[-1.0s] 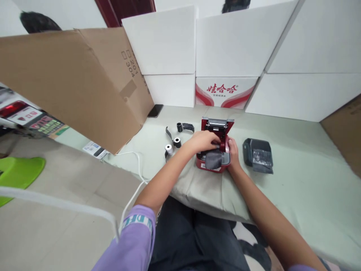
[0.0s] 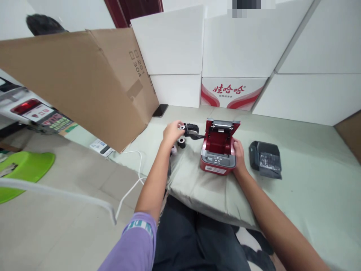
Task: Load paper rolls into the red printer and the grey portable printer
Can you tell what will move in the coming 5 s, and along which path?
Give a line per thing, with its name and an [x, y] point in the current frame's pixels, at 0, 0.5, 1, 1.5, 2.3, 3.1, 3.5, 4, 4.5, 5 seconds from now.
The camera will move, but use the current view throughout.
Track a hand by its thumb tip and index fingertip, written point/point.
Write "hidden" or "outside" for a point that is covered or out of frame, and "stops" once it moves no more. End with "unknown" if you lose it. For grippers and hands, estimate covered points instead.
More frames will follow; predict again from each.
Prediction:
small black paper roll: [187, 128] [187, 128] [184, 118] [216, 143] [218, 150] [218, 150] [218, 150] [218, 150] hidden hidden
left hand: [183, 131]/[184, 126] [183, 128]/[181, 124] [186, 122]/[187, 117] [219, 145]/[225, 140] [219, 150]/[220, 151] [207, 144]/[206, 129] [208, 146]/[209, 129] [209, 144]/[210, 129] [215, 150]/[217, 150] [214, 149]/[218, 148]
right hand: [235, 140]/[229, 139] [235, 140]/[229, 139] [235, 140]/[229, 139] [235, 140]/[229, 139] [238, 136]/[236, 125] [230, 147]/[231, 132] [230, 148]/[231, 130] [232, 146]/[230, 133] [235, 142]/[230, 133] [233, 143]/[228, 134]

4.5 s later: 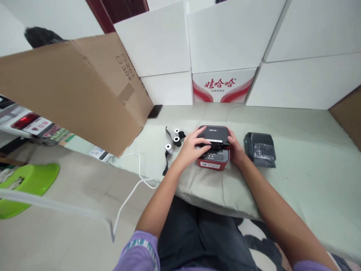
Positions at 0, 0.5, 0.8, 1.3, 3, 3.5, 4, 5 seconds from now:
red printer with grey lid: [214, 148] [214, 148] [213, 147] [213, 147] [255, 115] stops
grey portable printer: [260, 149] [260, 149] [260, 149] [260, 149] [260, 149] [228, 148] [216, 153] [217, 153]
left hand: [208, 146]/[211, 146] [207, 145]/[211, 144] [201, 142]/[205, 129] [204, 143]/[202, 128] [245, 131]/[235, 120] [212, 155]/[221, 137] [202, 159]/[208, 142] [199, 158]/[207, 144]
right hand: [227, 136]/[222, 128] [226, 137]/[221, 128] [224, 142]/[221, 129] [223, 143]/[221, 130] [278, 121]/[275, 122] unknown

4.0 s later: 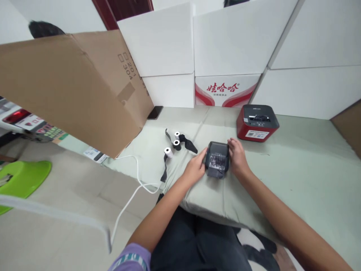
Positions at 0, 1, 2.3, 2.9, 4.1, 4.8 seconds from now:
paper roll with streaked black tail: hidden hidden [218, 151] [221, 148] [204, 121] [179, 126]
left hand: [202, 165]/[209, 147] [199, 163]/[208, 149] [179, 147]/[183, 142] [219, 151]/[221, 148] [202, 126]/[206, 117] [180, 128]/[178, 126]
right hand: [232, 141]/[228, 138] [227, 155]/[223, 138] [228, 142]/[229, 140] stops

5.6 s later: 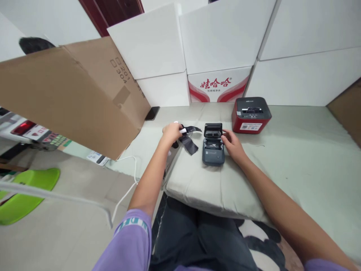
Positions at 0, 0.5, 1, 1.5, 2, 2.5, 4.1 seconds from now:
paper roll with dark grey tail: [182, 131] hidden [212, 136] [215, 143] [216, 145] hidden hidden
left hand: [181, 135]/[183, 131] [194, 131]/[193, 122] [210, 144]/[211, 134] [217, 143]/[217, 139] [217, 145]/[217, 146] [214, 169]/[219, 155] [205, 146]/[208, 137]
right hand: [221, 136]/[220, 131] [221, 136]/[221, 131] [221, 136]/[221, 131] [221, 136]/[221, 131] [221, 135]/[221, 130] [225, 134]/[220, 128] [207, 162]/[224, 144]

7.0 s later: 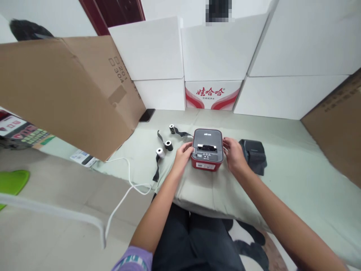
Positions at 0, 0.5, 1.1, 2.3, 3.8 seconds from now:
small black paper roll: hidden hidden [207, 147] [206, 145] [172, 137]
left hand: [194, 148]/[194, 143] [194, 150]/[194, 141] [189, 142]/[189, 136] [207, 146]/[210, 144] [169, 146]/[169, 142]
right hand: [224, 139]/[223, 139] [222, 132]/[220, 134] [221, 130]/[219, 135] stops

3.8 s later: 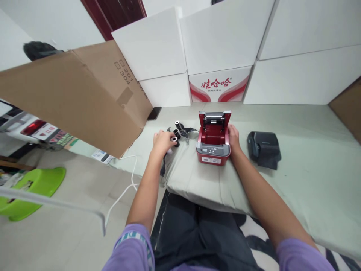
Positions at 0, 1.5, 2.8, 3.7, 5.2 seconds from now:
black paper roll with white end: [175, 141] [205, 129] [212, 138] [213, 151] [211, 142]
left hand: [175, 142]/[175, 138] [219, 125]/[211, 133] [213, 138]/[219, 134] [213, 156]/[212, 156] [211, 161]/[202, 140]
right hand: [227, 122]/[226, 130] [228, 122]/[225, 129] [227, 121]/[225, 129] [227, 125]/[222, 127] [218, 156]/[224, 133]

